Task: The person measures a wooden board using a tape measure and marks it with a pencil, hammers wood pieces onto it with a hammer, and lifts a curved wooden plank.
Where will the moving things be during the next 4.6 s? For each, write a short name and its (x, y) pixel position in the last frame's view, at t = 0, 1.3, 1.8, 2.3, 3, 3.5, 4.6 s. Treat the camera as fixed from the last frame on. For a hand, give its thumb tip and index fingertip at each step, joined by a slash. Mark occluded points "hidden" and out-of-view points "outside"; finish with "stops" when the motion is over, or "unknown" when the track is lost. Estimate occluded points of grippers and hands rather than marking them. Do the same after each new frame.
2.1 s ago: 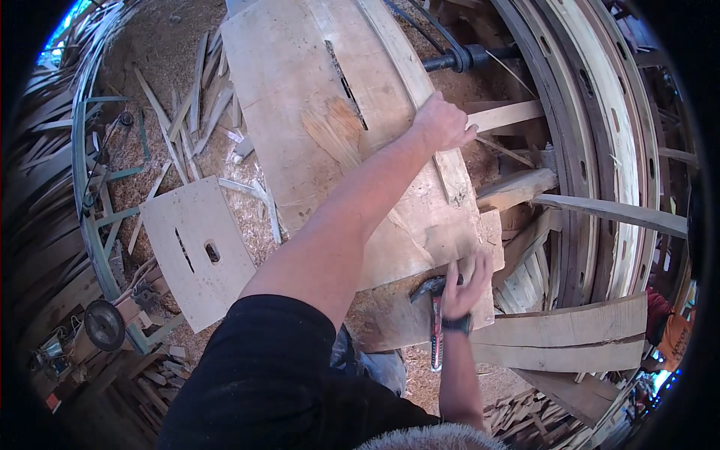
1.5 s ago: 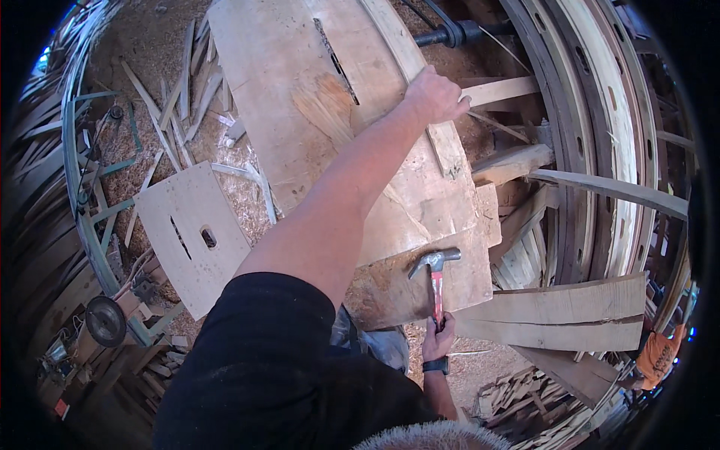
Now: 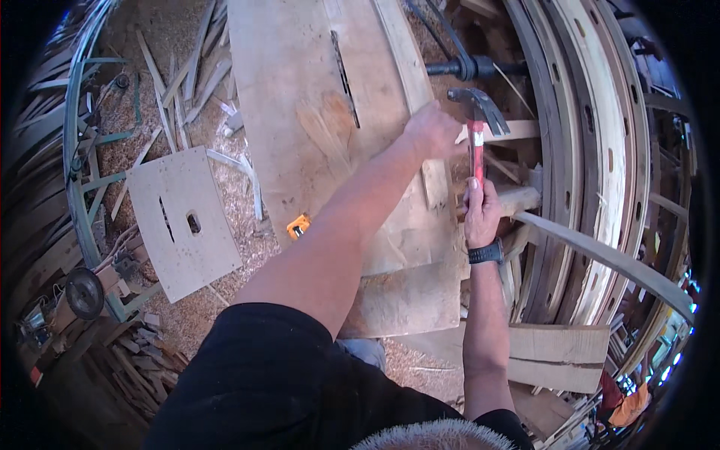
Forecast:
red-handled claw hammer: (477, 152) (418, 7) (430, 12) (443, 29) (464, 21) (444, 29) (421, 12)
right hand: (474, 177)/(469, 180) (425, 23)/(440, 36) (432, 28)/(442, 41) (450, 40)/(448, 59) (460, 31)/(454, 52) (449, 38)/(448, 60) (432, 24)/(446, 35)

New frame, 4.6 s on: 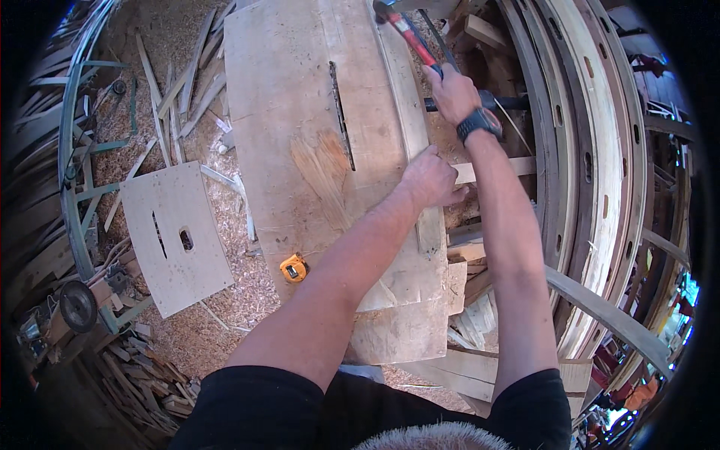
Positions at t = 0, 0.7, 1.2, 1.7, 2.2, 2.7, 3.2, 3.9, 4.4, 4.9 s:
red-handled claw hammer: (417, 46) (426, 43) (438, 39) (476, 40) (449, 62) (507, 219) (450, 293) (445, 301) (431, 301) (456, 277)
left hand: (461, 192)/(438, 183) (463, 191)/(436, 184) (465, 191)/(438, 184) (462, 193)/(437, 184) (463, 193)/(439, 183) (461, 185)/(437, 178) (463, 185)/(448, 181) (467, 199)/(453, 194) (464, 199)/(446, 196) (465, 199)/(451, 194)
right hand: (428, 58)/(442, 68) (430, 55)/(439, 65) (436, 60)/(445, 70) (466, 54)/(453, 75) (454, 68)/(448, 90) (492, 242)/(474, 251) (437, 313)/(421, 320) (426, 320)/(413, 324) (408, 318)/(403, 322) (434, 297)/(427, 301)

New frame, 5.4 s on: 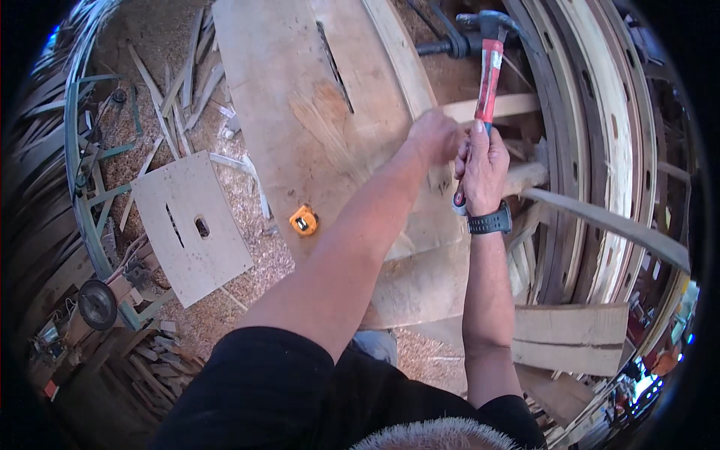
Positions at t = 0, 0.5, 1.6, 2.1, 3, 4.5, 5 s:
red-handled claw hammer: (488, 90) (433, 10) (413, 3) (408, 3) (454, 262) (432, 236) (415, 250)
left hand: (457, 141)/(451, 136) (464, 143)/(464, 136) (467, 146)/(457, 147) (463, 150)/(455, 148) (474, 130)/(455, 130) stops
right hand: (478, 120)/(467, 136) (428, 18)/(424, 38) (417, 10)/(416, 31) (411, 15)/(420, 32) (442, 278)/(434, 287) (408, 244)/(396, 244) (401, 252)/(390, 252)

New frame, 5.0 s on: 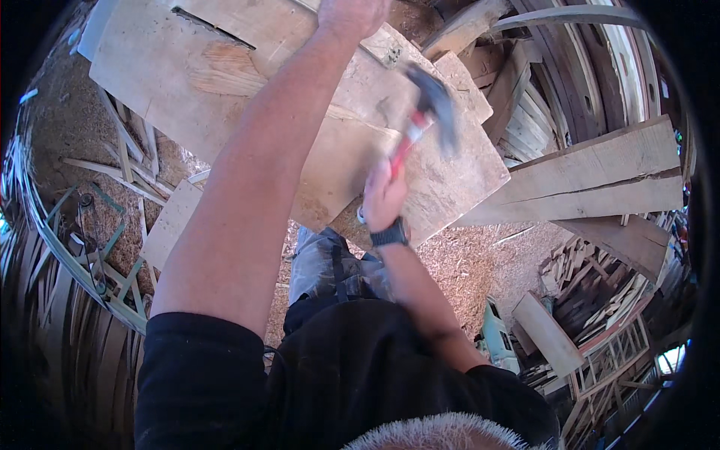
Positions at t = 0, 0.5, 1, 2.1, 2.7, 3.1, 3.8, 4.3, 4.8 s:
red-handled claw hammer: (407, 141) (432, 116) (401, 126) (425, 134) (448, 168) (453, 155) (449, 147) stops
thin tapered wooden stick: (250, 87) (250, 87) (250, 87) (250, 87) (250, 87) (250, 87) (272, 113) (225, 160) (215, 154)
left hand: outside/(369, 1) outside/(368, 3) outside/(370, 1) outside outside (392, 53)/(380, 26) (315, 97)/(282, 77) (311, 158)/(276, 149) (369, 181)/(331, 162)
right hand: (393, 150)/(383, 158) (402, 139)/(392, 147) (391, 146)/(382, 157) (403, 151)/(397, 152) (438, 186)/(444, 186) (457, 182)/(467, 171) (451, 172)/(462, 154) stops

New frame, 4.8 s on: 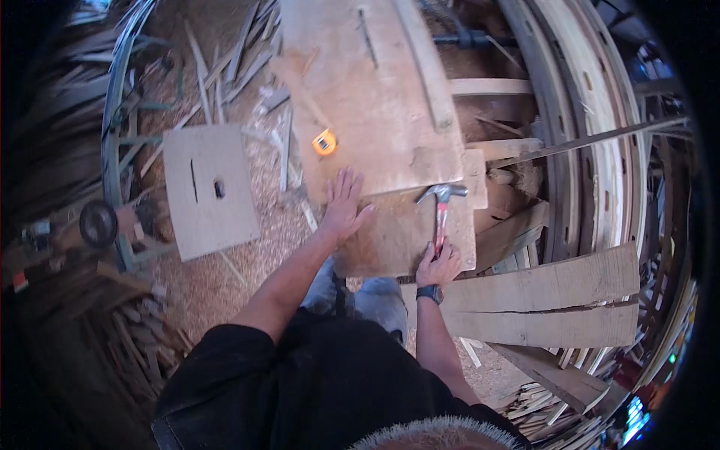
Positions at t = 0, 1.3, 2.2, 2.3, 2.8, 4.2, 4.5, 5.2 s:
red-handled claw hammer: (441, 220) (393, 251) stops
left hand: (370, 203)/(358, 169) (330, 220)/(332, 212) (104, 251)/(108, 245) (95, 252)/(98, 245) (76, 250)/(78, 245) (72, 238)/(74, 234) (67, 242)/(69, 235) (67, 244)/(69, 239)
right hand: (430, 241)/(446, 234) (438, 246)/(455, 235) (45, 232)/(35, 232) (44, 234)/(34, 234) (42, 233)/(34, 236) (48, 231)/(42, 230) unknown

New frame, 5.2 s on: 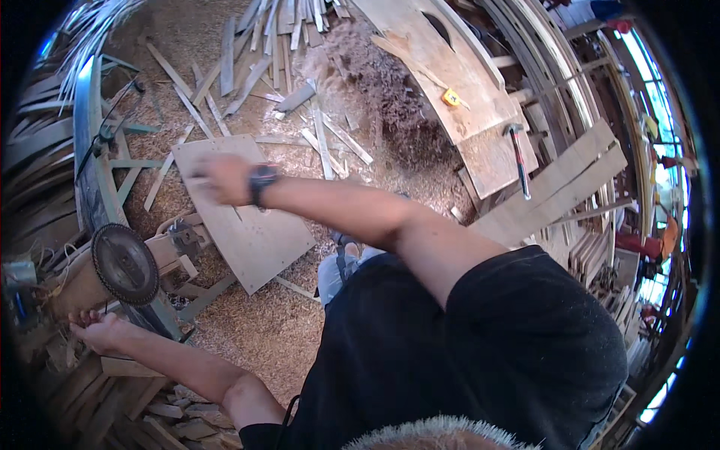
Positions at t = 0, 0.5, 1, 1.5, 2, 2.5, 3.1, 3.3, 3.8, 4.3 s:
left hand: (71, 321)/(72, 310) (93, 340)/(92, 332) (78, 323)/(79, 319) (71, 319)/(76, 316) (88, 309)/(85, 304) (65, 321)/(66, 314) (73, 324)/(78, 325) (91, 326)/(88, 326) (82, 333)/(82, 326) (69, 314)/(70, 310)
right hand: (202, 189)/(193, 177) (456, 210)/(459, 210) (453, 210)/(452, 211) (440, 200)/(438, 198) (433, 200)/(433, 201) (437, 216)/(437, 214) (454, 224)/(454, 223) (455, 222)/(455, 224) (449, 210)/(446, 212) (451, 209)/(449, 208)

